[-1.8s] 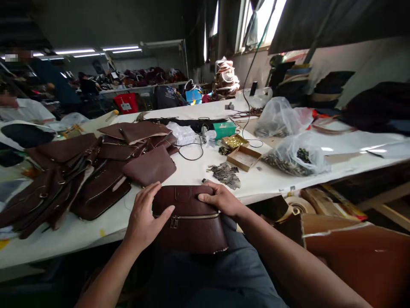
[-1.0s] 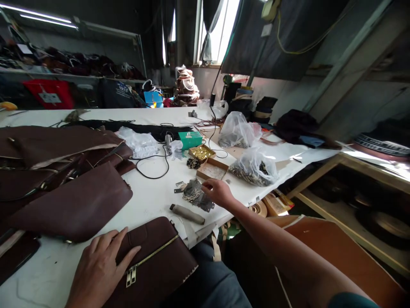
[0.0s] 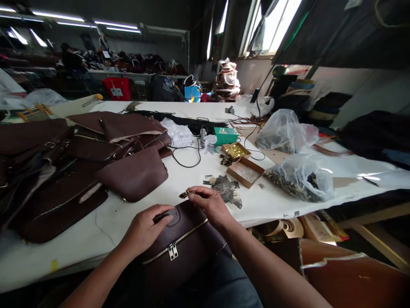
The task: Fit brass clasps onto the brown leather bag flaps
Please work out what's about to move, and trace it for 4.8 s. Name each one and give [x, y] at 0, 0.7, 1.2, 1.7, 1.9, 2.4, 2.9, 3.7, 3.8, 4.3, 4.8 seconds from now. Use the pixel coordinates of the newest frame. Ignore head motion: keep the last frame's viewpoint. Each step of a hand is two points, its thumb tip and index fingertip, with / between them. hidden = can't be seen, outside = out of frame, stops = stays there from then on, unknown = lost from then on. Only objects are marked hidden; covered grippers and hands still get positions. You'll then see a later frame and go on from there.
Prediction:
brown leather bag panel with zipper: [183, 244] [170, 303] [177, 295] [177, 289] [173, 285] [180, 276] [179, 294] outside outside outside outside
brass clasp: [184, 194] [174, 245] [179, 255] [182, 253] [182, 251] [183, 258] [188, 259] [189, 267] [189, 266] [189, 265] [195, 265]
left hand: [170, 215]/[173, 209] [167, 248]/[172, 246] [168, 250]/[175, 243] [170, 246]/[175, 239] [167, 246]/[173, 238] [166, 249]/[174, 242] [172, 250]/[180, 243] [183, 256]/[186, 262] [183, 254]/[185, 259] [191, 282]/[182, 261] [190, 273]/[186, 258]
right hand: [189, 196]/[188, 191] [178, 261]/[176, 252] [188, 268]/[187, 237] [193, 261]/[193, 246] [193, 265]/[193, 270] [194, 278]/[190, 284] [205, 252]/[206, 240] [192, 274]/[193, 270] [192, 273]/[192, 267] [194, 268]/[193, 268] [197, 267]/[197, 272]

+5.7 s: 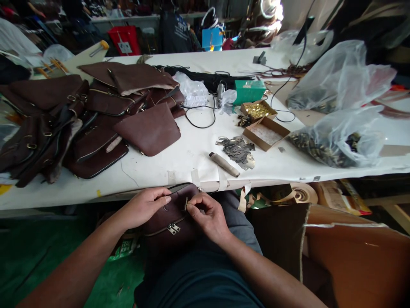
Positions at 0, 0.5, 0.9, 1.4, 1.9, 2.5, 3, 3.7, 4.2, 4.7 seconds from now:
brown leather bag panel with zipper: [170, 224] [179, 218] [182, 218] [186, 223] [185, 225] [184, 226] [183, 228] [184, 229] [186, 228] [189, 233]
brass clasp: [187, 204] [189, 200] [193, 201] [201, 203] [196, 204] [194, 202] [196, 206] [197, 206] [196, 212] [192, 220]
left hand: [172, 196]/[174, 199] [179, 206]/[189, 194] [183, 207]/[194, 195] [189, 209]/[197, 195] [188, 210]/[197, 197] [186, 211]/[193, 204] [188, 211]/[189, 208] [190, 213]/[195, 205] [192, 212]/[192, 206] [181, 215]/[190, 213]
right hand: [188, 205]/[189, 209] [192, 202]/[194, 207] [196, 204]/[196, 208] [203, 205]/[204, 210] [200, 206]/[201, 212] [198, 204]/[199, 208] [194, 210]/[197, 211] [191, 211]/[198, 212] [202, 219]/[196, 215] [195, 223]/[193, 207]

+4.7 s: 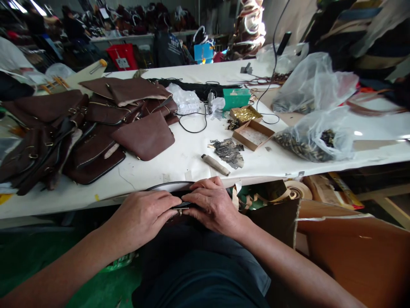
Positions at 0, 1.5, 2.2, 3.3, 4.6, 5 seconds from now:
brown leather bag panel with zipper: [179, 222] [164, 220] [167, 222] [154, 200] [174, 181] [172, 180]
brass clasp: [181, 210] [168, 191] [169, 191] [170, 201] hidden hidden
left hand: [172, 208]/[180, 206] [171, 193]/[175, 187] [168, 193]/[172, 184] [165, 240]/[162, 200] [197, 213]/[196, 193] [196, 212]/[195, 188]
right hand: [184, 213]/[182, 200] [172, 191]/[178, 198] [172, 189]/[176, 201] [163, 208]/[169, 199] [201, 188]/[201, 192] [203, 186]/[204, 190]

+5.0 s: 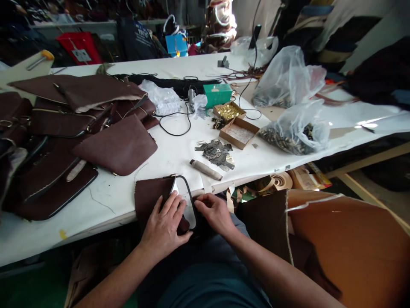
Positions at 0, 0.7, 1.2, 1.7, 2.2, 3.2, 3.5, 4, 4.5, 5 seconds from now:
grey metal backing plate: hidden hidden hidden [194, 143] [182, 198] [184, 201] stops
cylindrical metal hand tool: [206, 169] [206, 169] [206, 169] [206, 169] [206, 169] [206, 169] [203, 165] [180, 177] [183, 187] [183, 194]
right hand: [196, 199]/[198, 201] [205, 147]/[210, 142] [197, 144]/[200, 140] [195, 143]/[196, 141] [183, 196]/[185, 193] [190, 183]/[189, 176] [195, 166]/[195, 159] [165, 164]/[176, 173] [167, 180]/[177, 190] [166, 190]/[175, 200]

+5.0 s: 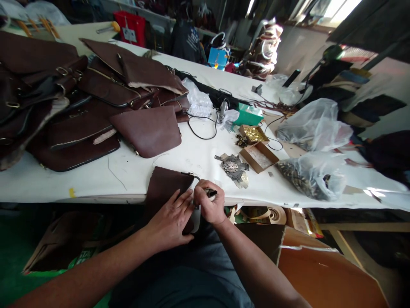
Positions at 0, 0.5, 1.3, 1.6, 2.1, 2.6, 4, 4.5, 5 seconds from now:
brown leather bag panel with zipper: [168, 190] [171, 193] [215, 214] [210, 206] [209, 212] [210, 219] [216, 215] [210, 222] [220, 203]
grey metal backing plate: [196, 202] [197, 203] [192, 200] [190, 198] [188, 198] hidden [191, 202] [191, 201] hidden
cylindrical metal hand tool: [206, 195] [217, 222] [201, 188] [190, 174] [182, 180] [203, 182] [206, 182] [218, 182] [197, 194]
left hand: [194, 234]/[198, 203] [194, 234]/[196, 208] [194, 234]/[199, 227] [197, 227]/[203, 213] [192, 222]/[202, 211] [196, 222]/[202, 211] [208, 204]/[202, 204] [206, 204]/[201, 206] [201, 206]/[198, 204]
right hand: [198, 186]/[200, 198] [204, 213]/[208, 218] [207, 202]/[204, 202] [195, 185]/[191, 183] [190, 188]/[185, 184] [190, 177]/[193, 188] [203, 167]/[206, 181] [208, 174]/[209, 189] [187, 191]/[196, 204]

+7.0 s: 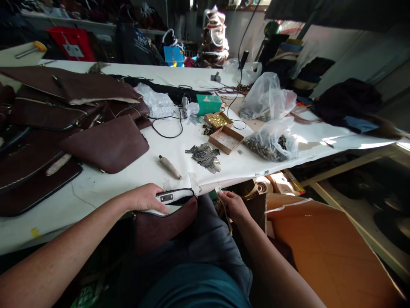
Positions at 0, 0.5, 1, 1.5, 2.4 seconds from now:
small piece of tape: [218, 189] [165, 201] hidden hidden hidden
left hand: [168, 212]/[165, 206] [166, 214]/[163, 207] [170, 205]/[160, 208] [170, 202]/[159, 204] [173, 201]/[168, 201]
right hand: [218, 191]/[221, 196] [167, 201]/[170, 202] [169, 199]/[173, 202] [171, 200]/[176, 200] [173, 200]/[179, 203]

